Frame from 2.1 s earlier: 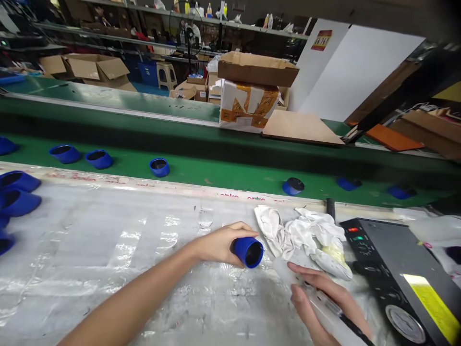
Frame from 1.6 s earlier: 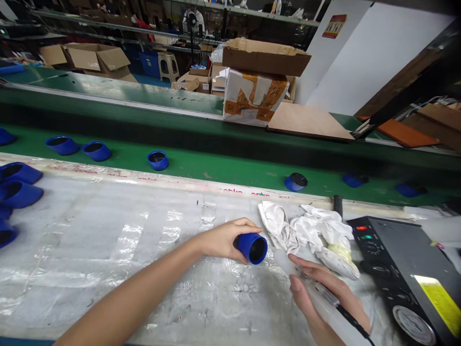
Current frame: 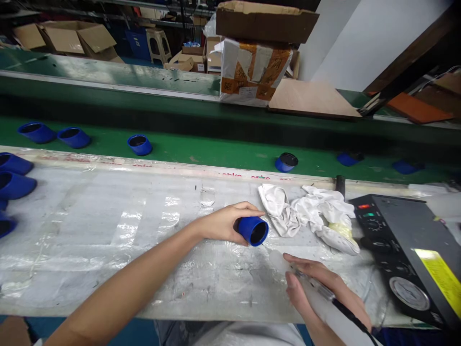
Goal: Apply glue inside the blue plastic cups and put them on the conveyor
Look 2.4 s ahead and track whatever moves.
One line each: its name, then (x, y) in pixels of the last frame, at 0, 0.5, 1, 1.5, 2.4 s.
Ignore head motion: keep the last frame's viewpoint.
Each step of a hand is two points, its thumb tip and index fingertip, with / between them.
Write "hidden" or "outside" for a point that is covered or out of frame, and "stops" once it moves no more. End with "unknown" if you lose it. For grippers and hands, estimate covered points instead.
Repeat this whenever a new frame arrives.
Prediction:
translucent glue syringe with black hose: (317, 299) (309, 302) (306, 304) (308, 300) (322, 292)
right hand: (288, 269)/(293, 269) (284, 274)/(287, 273) (279, 278)/(284, 278) (283, 274)/(287, 275) (291, 261)/(302, 265)

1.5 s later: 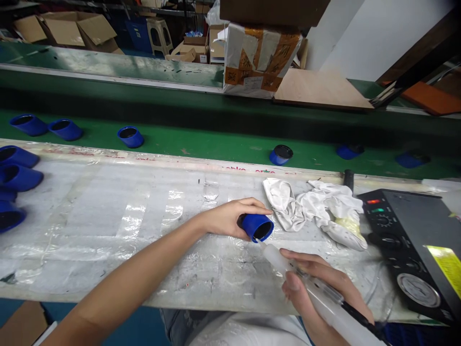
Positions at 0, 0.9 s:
translucent glue syringe with black hose: (313, 293) (328, 286)
right hand: (288, 267)/(292, 269) (297, 255)/(308, 258)

